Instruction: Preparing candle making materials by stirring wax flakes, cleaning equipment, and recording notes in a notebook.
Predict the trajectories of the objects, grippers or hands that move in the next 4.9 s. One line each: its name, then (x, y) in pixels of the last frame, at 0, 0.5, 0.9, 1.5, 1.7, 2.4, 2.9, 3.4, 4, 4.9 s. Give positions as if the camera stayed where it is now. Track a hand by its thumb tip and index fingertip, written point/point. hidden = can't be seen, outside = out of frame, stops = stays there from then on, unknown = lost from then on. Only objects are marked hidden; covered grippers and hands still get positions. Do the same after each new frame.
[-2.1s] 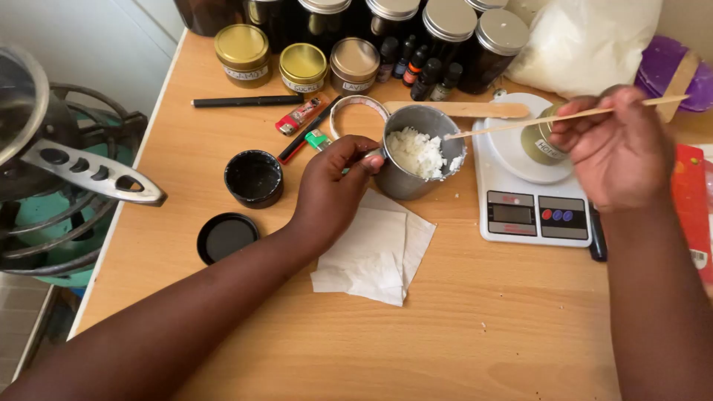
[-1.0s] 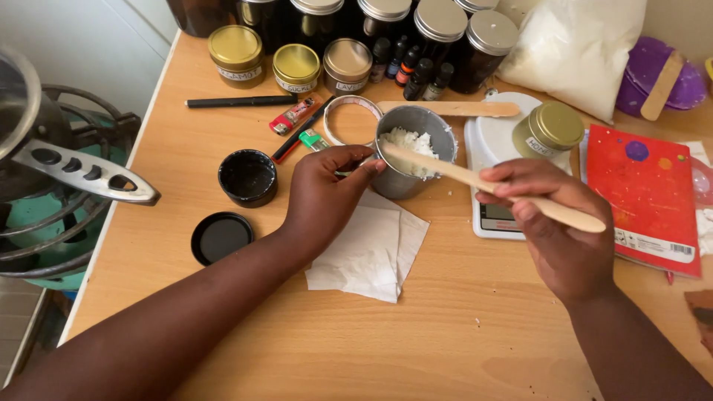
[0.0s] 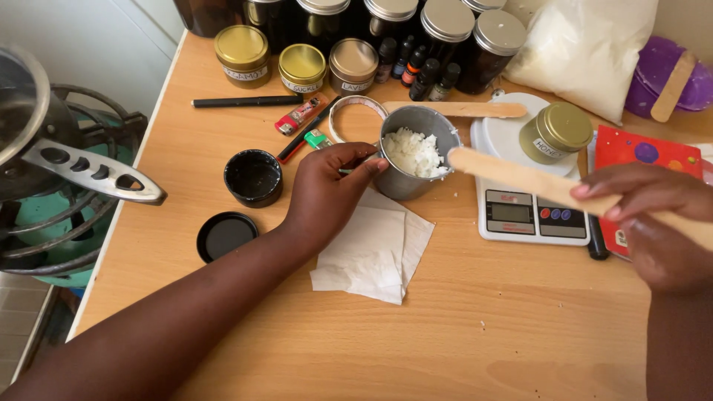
wooden stirring stick: (579, 195) (573, 142) (562, 127) (587, 126) (565, 150) (556, 158) (518, 210) (589, 131) (551, 80) (465, 87)
right hand: (626, 207)/(608, 219) (649, 100)/(604, 140) (630, 113)/(601, 123) (624, 102)/(594, 119) (547, 128)/(543, 141) (529, 128)/(524, 156) (538, 220)/(526, 217) (607, 105)/(609, 119) (555, 42)/(563, 66) (487, 23)/(484, 38)

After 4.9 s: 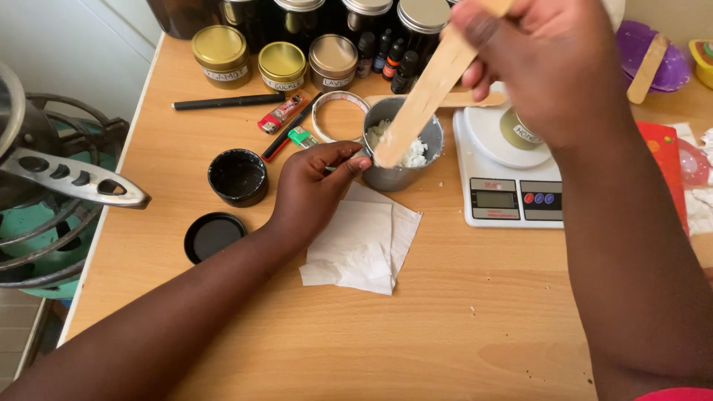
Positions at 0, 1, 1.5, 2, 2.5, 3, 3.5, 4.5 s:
metal pitcher of wax flakes: (402, 144) (399, 143) (399, 143) (439, 154) (552, 183) (497, 162) (474, 161) (597, 211)
wooden stirring stick: (440, 76) (528, 106) (479, 100) (552, 118) outside (667, 101) (619, 92) (669, 209)
red notebook: (663, 173) (663, 173) (663, 173) (663, 173) (663, 173) hidden hidden (574, 318)
left hand: (367, 158)/(372, 154) (371, 162)/(369, 167) (370, 165)/(367, 160) (389, 169)/(385, 173) (479, 171)/(470, 185) (442, 160)/(436, 161) (431, 159)/(425, 165) (551, 208)/(542, 216)
right hand: (457, 12)/(455, 26) (559, 68)/(532, 77) (453, 119)/(450, 95) (440, 213)/(471, 104) (640, 167)/(672, 194) unknown

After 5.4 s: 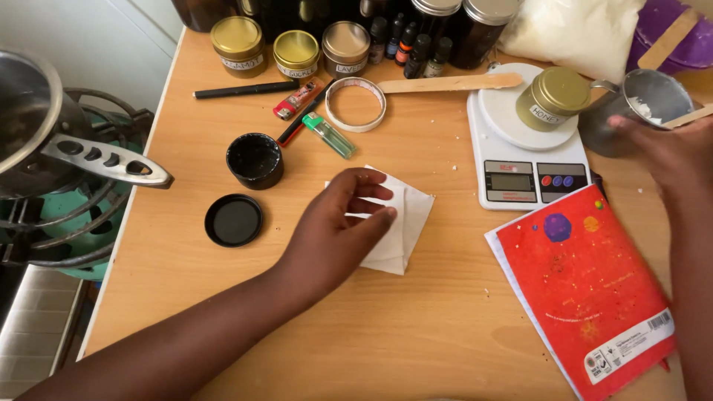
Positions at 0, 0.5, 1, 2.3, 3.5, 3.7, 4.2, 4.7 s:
white paper napkins: (390, 225) (376, 224) (312, 297) (316, 272) stops
orange cloth: hidden hidden (685, 195) (397, 210) (432, 173) (441, 165) (417, 215) (455, 171)
left hand: (390, 211)/(386, 186) (390, 280)/(396, 218) (366, 284)/(329, 282) (365, 228)/(389, 183) (407, 149)/(429, 152) (438, 140)/(426, 150) (358, 125)/(429, 123) (320, 128)/(407, 100)

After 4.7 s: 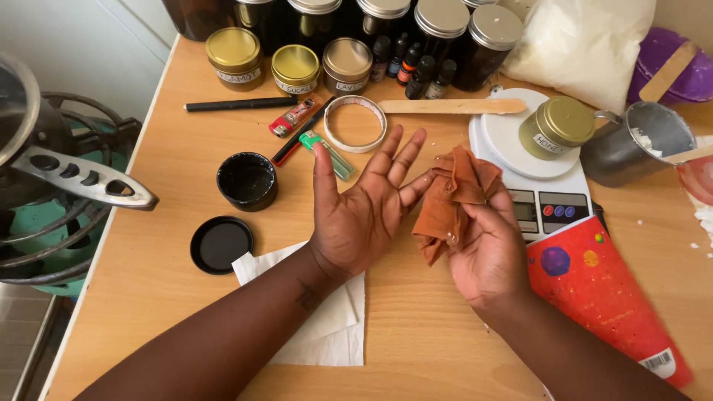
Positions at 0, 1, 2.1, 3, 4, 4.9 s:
orange cloth: (453, 200) (420, 200) (440, 202) (416, 260) (430, 214) (483, 252)
left hand: (314, 150)/(406, 123) (348, 170)/(383, 123) (420, 242)/(412, 139) (420, 211)/(401, 132) (430, 189)/(439, 153) (450, 271)/(489, 264)
right hand: (465, 200)/(477, 159) (443, 211)/(423, 191) (452, 204)/(462, 186) (424, 230)/(413, 198) (458, 202)/(448, 167) (585, 176)/(502, 135)

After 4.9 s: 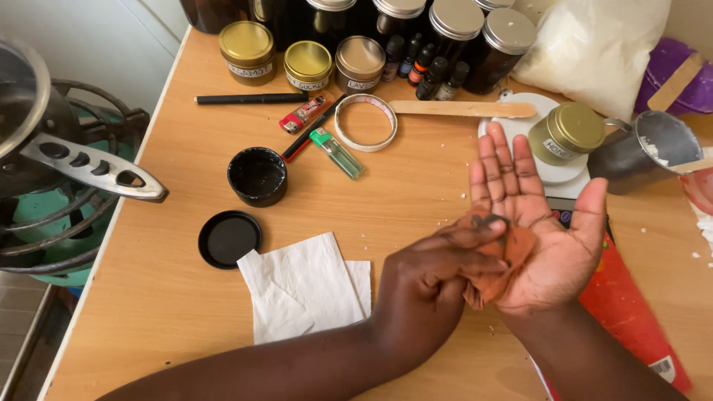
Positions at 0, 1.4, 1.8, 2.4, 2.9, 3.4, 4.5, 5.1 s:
orange cloth: (496, 256) (414, 195) (417, 201) (428, 206) (421, 214) (412, 189) (428, 207) (473, 176)
left hand: (461, 274)/(502, 268) (381, 173)/(438, 152) (415, 174)/(429, 158) (431, 186)/(430, 213) (421, 173)/(426, 194) (377, 136)/(418, 142) (458, 213)/(453, 160) (325, 144)/(423, 137)
right hand: (601, 183)/(518, 139) (541, 212)/(467, 143) (519, 211)/(452, 148) (533, 220)/(455, 150) (472, 276)/(471, 153) (486, 190)/(466, 171) (475, 175)/(441, 191) (470, 188)/(489, 160)

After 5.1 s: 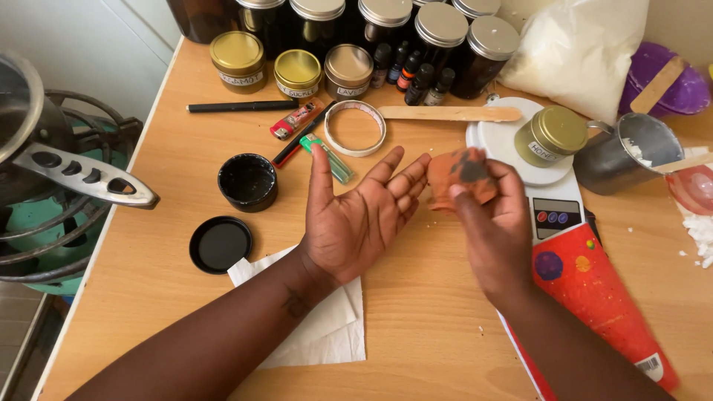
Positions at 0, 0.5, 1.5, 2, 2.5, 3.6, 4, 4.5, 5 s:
white paper napkins: (312, 312) (312, 312) (312, 312) (271, 349) (262, 346) (240, 349) (270, 357) (277, 353) (280, 353)
orange cloth: (459, 178) (387, 233) (493, 157) (432, 148) (409, 177) (308, 351) (379, 238) (429, 165) (444, 229)
left hand: (313, 149)/(410, 142) (303, 150)/(381, 128) (387, 244)/(394, 233) (324, 327)/(321, 330) (301, 331)/(316, 314) (264, 342)/(268, 343) (311, 350)/(311, 343) (323, 338)/(325, 340) (320, 337)/(323, 342)
right hand: (456, 190)/(474, 163) (400, 256)/(397, 233) (485, 162)/(491, 132) (444, 161)/(416, 141) (425, 206)/(389, 178) (326, 349)/(323, 366) (385, 246)/(389, 257) (468, 178)/(423, 157) (476, 229)/(435, 216)

